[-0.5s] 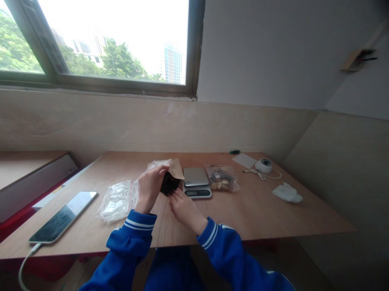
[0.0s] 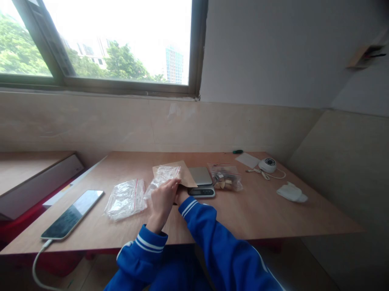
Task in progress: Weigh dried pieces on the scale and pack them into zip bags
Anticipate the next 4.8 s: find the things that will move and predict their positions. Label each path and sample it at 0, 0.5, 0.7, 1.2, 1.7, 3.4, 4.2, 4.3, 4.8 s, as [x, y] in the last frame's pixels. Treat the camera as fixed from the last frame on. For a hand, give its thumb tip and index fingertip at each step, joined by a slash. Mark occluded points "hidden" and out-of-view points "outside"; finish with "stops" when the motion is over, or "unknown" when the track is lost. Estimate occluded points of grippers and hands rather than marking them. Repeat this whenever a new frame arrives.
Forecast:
clear zip bag: [163, 178] [162, 176] [162, 176] [162, 168] [162, 168] [163, 172] [164, 167] [165, 169] [164, 171]
handful of dried peel pieces: hidden hidden [177, 188] [207, 173] [196, 171] [196, 176] stops
left hand: [176, 183]/[179, 181] [176, 180]/[178, 178] [176, 179]/[178, 178] [168, 173]/[170, 171] [167, 174]/[169, 173] [170, 179]/[172, 177] [170, 175]/[173, 173] [170, 175]/[173, 174] [170, 183]/[174, 179]
right hand: [168, 187]/[158, 183] [175, 191]/[170, 185] [175, 194]/[169, 192] [206, 175]/[204, 172] [198, 174]/[194, 171] [172, 195]/[163, 189] [174, 187]/[166, 183] [173, 187]/[166, 184] [175, 195]/[166, 192]

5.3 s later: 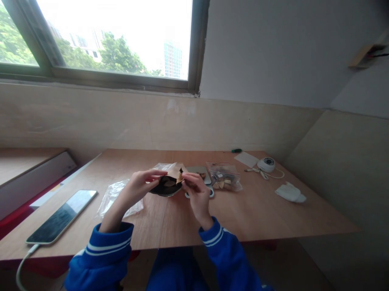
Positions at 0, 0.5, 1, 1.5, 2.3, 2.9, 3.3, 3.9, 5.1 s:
brown kraft paper pouch: [170, 176] [168, 182] [167, 184] [166, 184] [168, 183] [169, 181] [170, 181] [170, 181] [163, 179]
clear zip bag: [162, 167] [153, 176] [153, 178] [152, 177] [151, 178] [155, 181] [157, 181] [158, 182] [138, 185]
small bunch of dark dried peel: [180, 175] [189, 167] [188, 170] stops
left hand: [162, 180]/[167, 175] [153, 192]/[159, 188] [151, 194]/[157, 190] [149, 193]/[155, 188] [154, 191]/[156, 188] [158, 193]/[160, 189] [160, 194]/[162, 191] [162, 196]/[164, 192] [145, 193]/[147, 190]
right hand: [185, 181]/[183, 175] [190, 165]/[188, 163] [191, 166]/[189, 164] [197, 164]/[195, 163] [203, 181]/[196, 183] [158, 192]/[149, 188] [164, 193]/[160, 186] unknown

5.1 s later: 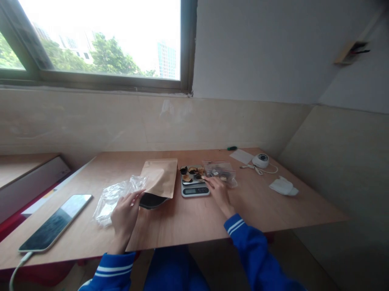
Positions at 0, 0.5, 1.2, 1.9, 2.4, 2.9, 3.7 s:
clear zip bag: [134, 187] [138, 187] [139, 186] [133, 188] [144, 185] [145, 176] [138, 181]
tan dried peel piece: [201, 175] [201, 176] [206, 179] [225, 194] stops
left hand: [140, 195]/[143, 192] [145, 201]/[148, 195] [144, 200]/[147, 195] [139, 201]/[140, 193] [151, 208]/[149, 201] [143, 199]/[150, 193] [144, 195]/[147, 189]
right hand: [208, 182]/[203, 178] [203, 182]/[199, 176] [207, 181]/[206, 180] [226, 200]/[224, 194] [214, 207]/[208, 204] [231, 205]/[229, 199] [233, 202]/[231, 196]

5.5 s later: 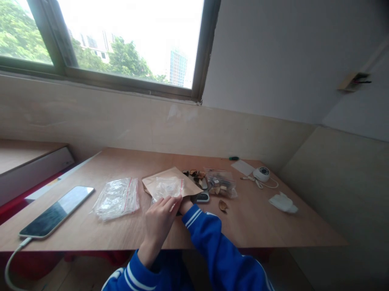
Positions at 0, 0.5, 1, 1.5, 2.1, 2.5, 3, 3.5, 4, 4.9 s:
brown kraft paper pouch: [172, 184] [171, 183] [171, 183] [169, 182] [162, 184] [162, 184] [160, 182] stops
clear zip bag: [167, 188] [164, 185] [164, 186] [161, 183] [146, 188] [147, 187] [144, 186] [138, 188] stops
dark dried peel piece: hidden hidden hidden [180, 200] [193, 183] [198, 182] [225, 203] [225, 202] [230, 201] hidden
left hand: [179, 202]/[180, 201] [175, 197]/[174, 197] [175, 200]/[175, 199] [169, 195]/[168, 192] [152, 201]/[154, 197] [153, 203]/[155, 199] [148, 198]/[149, 194] stops

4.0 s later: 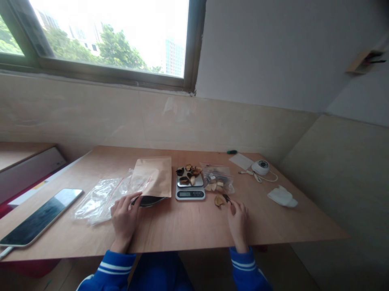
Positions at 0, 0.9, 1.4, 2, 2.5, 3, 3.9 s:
clear zip bag: [129, 188] [128, 187] [130, 186] [127, 188] [126, 190] [146, 186] [147, 188]
left hand: [140, 198]/[140, 194] [141, 198]/[141, 195] [141, 198]/[141, 195] [137, 197]/[137, 194] [132, 201]/[134, 192] [147, 205]/[153, 196] [141, 202]/[149, 198]
right hand: [229, 203]/[227, 201] [194, 183]/[192, 177] [202, 189]/[200, 188] [226, 204]/[223, 200] [218, 206]/[213, 203] [217, 205]/[213, 204] [187, 186]/[182, 185]

